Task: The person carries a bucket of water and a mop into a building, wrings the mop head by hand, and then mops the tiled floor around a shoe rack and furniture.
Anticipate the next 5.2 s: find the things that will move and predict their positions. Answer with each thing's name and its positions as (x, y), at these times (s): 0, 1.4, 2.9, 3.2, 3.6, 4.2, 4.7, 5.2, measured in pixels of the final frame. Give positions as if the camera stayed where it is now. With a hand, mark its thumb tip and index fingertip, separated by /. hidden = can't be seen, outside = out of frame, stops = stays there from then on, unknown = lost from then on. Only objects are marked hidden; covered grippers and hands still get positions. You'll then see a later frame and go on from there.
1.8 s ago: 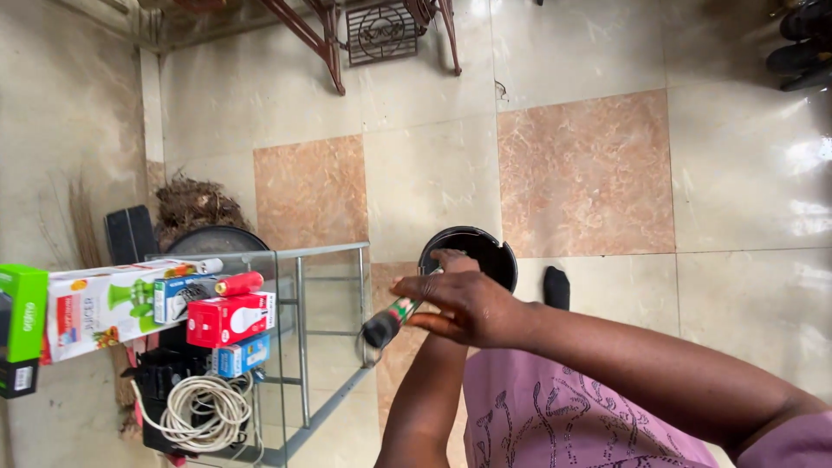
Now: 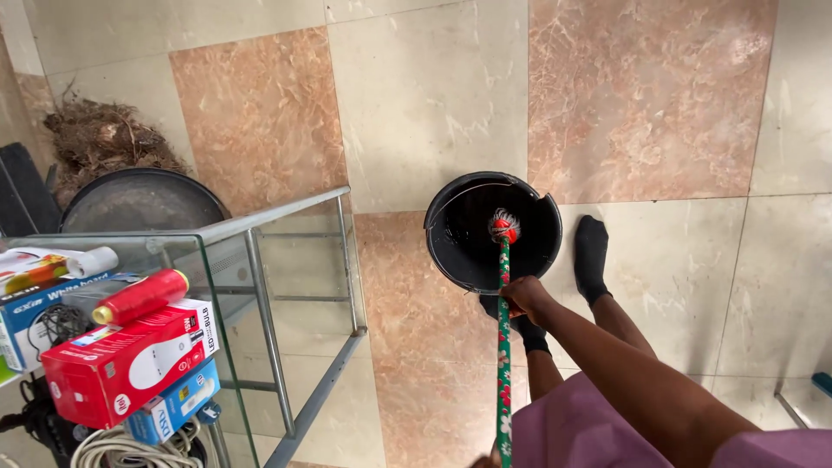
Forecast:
string mop with green floral handle: (504, 312) (518, 359) (532, 364) (544, 362) (539, 359) (522, 373) (534, 362) (533, 354)
left hand: (486, 414)/(492, 430) (490, 313)/(512, 298) (499, 326)/(536, 307) (543, 301)/(538, 296) (542, 290)/(512, 296) (489, 322)/(534, 303) (531, 293)/(535, 296) (538, 285)/(522, 288)
right hand: (498, 290)/(501, 295) (522, 249)/(490, 260) (485, 238)/(477, 231) (478, 260)/(472, 254) (476, 232)/(492, 238) (510, 226)/(481, 222) (472, 250)/(473, 244) (484, 224)/(496, 233)

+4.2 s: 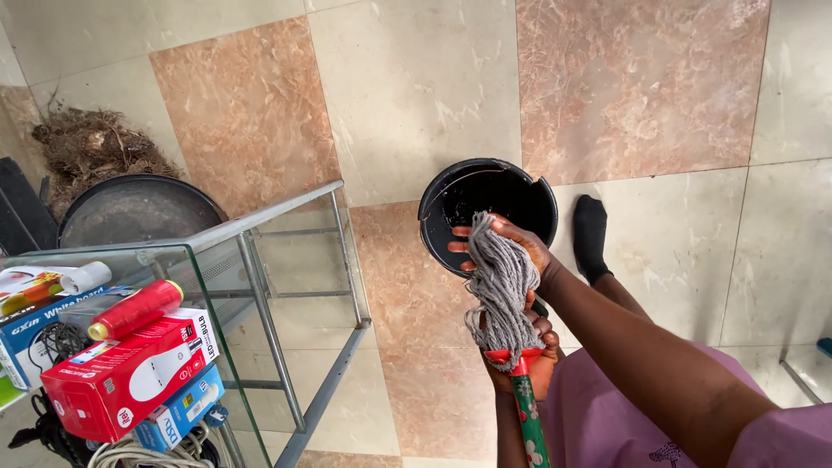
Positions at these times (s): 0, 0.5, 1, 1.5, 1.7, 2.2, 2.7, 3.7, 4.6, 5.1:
string mop with green floral handle: (517, 364) (530, 351) (530, 343) (509, 318) (508, 294) (574, 238) (699, 123) outside outside hidden
left hand: (483, 315)/(527, 293) (523, 284)/(529, 285) (530, 274)/(515, 277) (484, 238)/(496, 239) (481, 202)/(499, 202) (552, 112)/(559, 118) (738, 141)/(724, 160) outside/(822, 33) outside unknown
right hand: (499, 216)/(470, 213) (464, 241)/(466, 234) (475, 212)/(489, 220) (502, 210)/(491, 210) (525, 217)/(501, 216) (590, 170)/(568, 158) outside outside outside outside

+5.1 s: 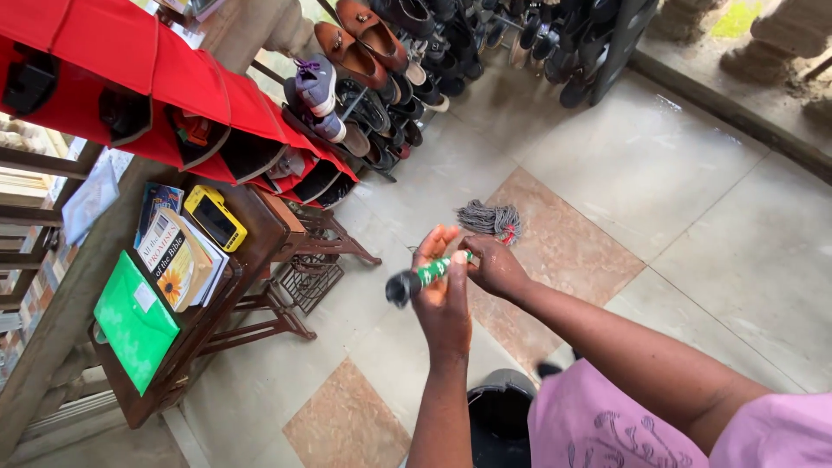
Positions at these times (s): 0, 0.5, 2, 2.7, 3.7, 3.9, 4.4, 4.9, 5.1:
string mop with green floral handle: (458, 260) (437, 264) (469, 78) (494, 32) outside outside outside outside outside
left hand: (458, 264)/(442, 234) (413, 331)/(413, 328) (377, 24)/(424, 48) outside/(467, 8) outside/(467, 0) outside outside outside outside
right hand: (459, 266)/(460, 251) (430, 266)/(446, 263) (477, 128)/(474, 124) (491, 94)/(483, 90) (478, 52)/(479, 48) (477, 50)/(483, 47) (480, 62)/(492, 60) (478, 29)/(486, 28) (468, 37)/(475, 36)

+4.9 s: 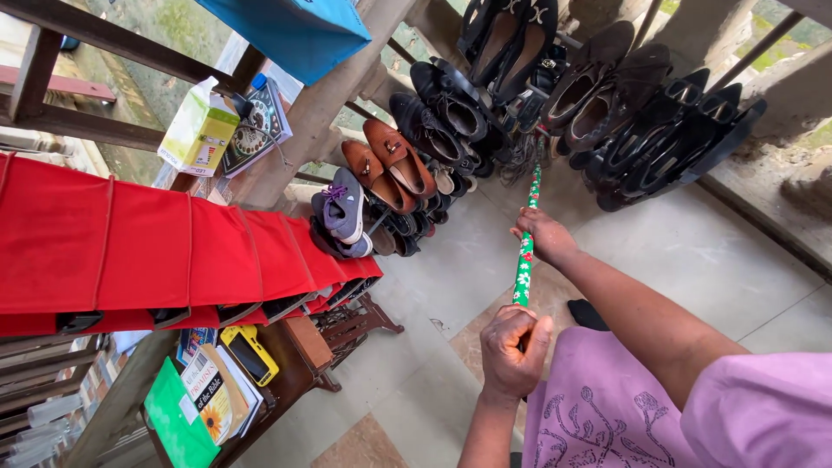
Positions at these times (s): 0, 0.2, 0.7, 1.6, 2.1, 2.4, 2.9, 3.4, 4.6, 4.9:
string mop with green floral handle: (528, 239) (511, 235) (513, 246) (574, 323) (640, 395) (673, 459) outside outside outside outside
left hand: (548, 321)/(535, 339) (501, 302)/(503, 319) (490, 310)/(498, 338) (539, 342)/(546, 380) (621, 423)/(619, 453) outside outside outside outside outside
right hand: (511, 231)/(520, 226) (500, 230)/(508, 226) (502, 247)/(509, 244) (553, 317)/(553, 312) (607, 361)/(613, 359) (644, 410)/(648, 409) (691, 458)/(696, 454) outside/(707, 466) (769, 404)/(781, 399) (778, 392)/(790, 390)

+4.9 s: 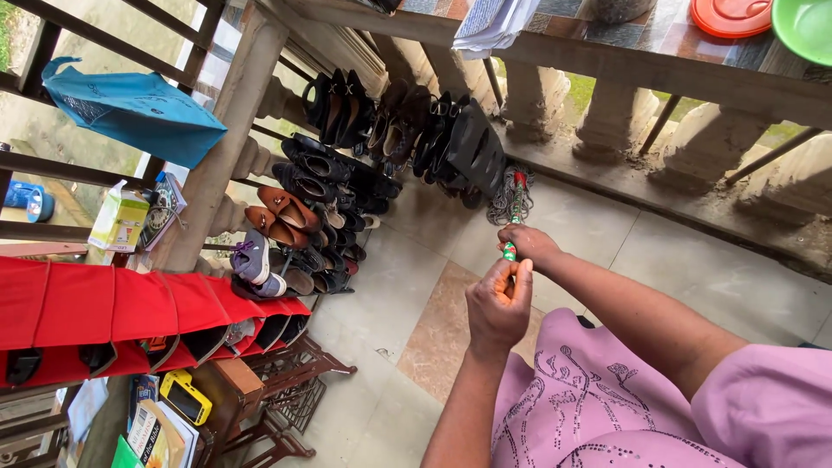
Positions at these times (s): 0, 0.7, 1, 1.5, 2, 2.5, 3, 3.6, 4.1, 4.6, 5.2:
string mop with green floral handle: (511, 239) (555, 238) (596, 229) (636, 298) (632, 319) (585, 374) (564, 365) (606, 410) (626, 443) (608, 410) (566, 353)
left hand: (528, 263)/(521, 279) (543, 243)/(544, 258) (599, 230)/(590, 249) (738, 247)/(707, 261) (727, 277)/(696, 281) (674, 324)/(658, 331) (698, 383)/(698, 397) (733, 433)/(728, 426) (691, 466)/(709, 457) (679, 428)/(689, 411) (637, 360)/(641, 346)
right hand: (498, 248)/(508, 245) (542, 253)/(543, 245) (565, 251)/(563, 239) (627, 271)/(630, 256) (635, 288)/(645, 268) (604, 347)/(632, 316) (621, 384)/(659, 364) outside outside outside (560, 383)/(568, 377)

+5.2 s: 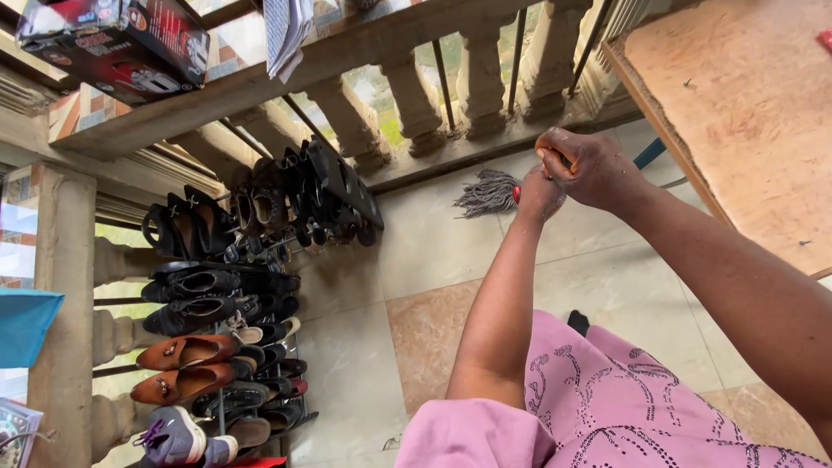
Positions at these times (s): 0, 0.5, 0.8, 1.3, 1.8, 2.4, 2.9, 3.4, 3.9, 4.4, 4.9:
string mop with green floral handle: (530, 186) (523, 231) (524, 264) (507, 329) (487, 340) (482, 258) (516, 233) (553, 221) (556, 222) (578, 298) (564, 318)
left hand: (570, 172)/(565, 167) (576, 183)/(570, 183) (593, 200)/(588, 206) (581, 299)/(572, 306) (552, 308)/(537, 323) (534, 249)/(527, 262) (579, 237)/(555, 224) (617, 243)/(600, 233) (615, 231)/(604, 229) (660, 279)/(645, 290) (640, 299)/(622, 317)
right hand: (544, 155)/(544, 149) (545, 141)/(545, 142) (582, 148)/(580, 151) (611, 249)/(607, 263) (582, 292)/(609, 324) (551, 304)/(574, 311) (578, 281)/(592, 292) (590, 273)/(602, 280) (605, 240)/(606, 242) (702, 208)/(738, 250) (680, 279)/(703, 318)

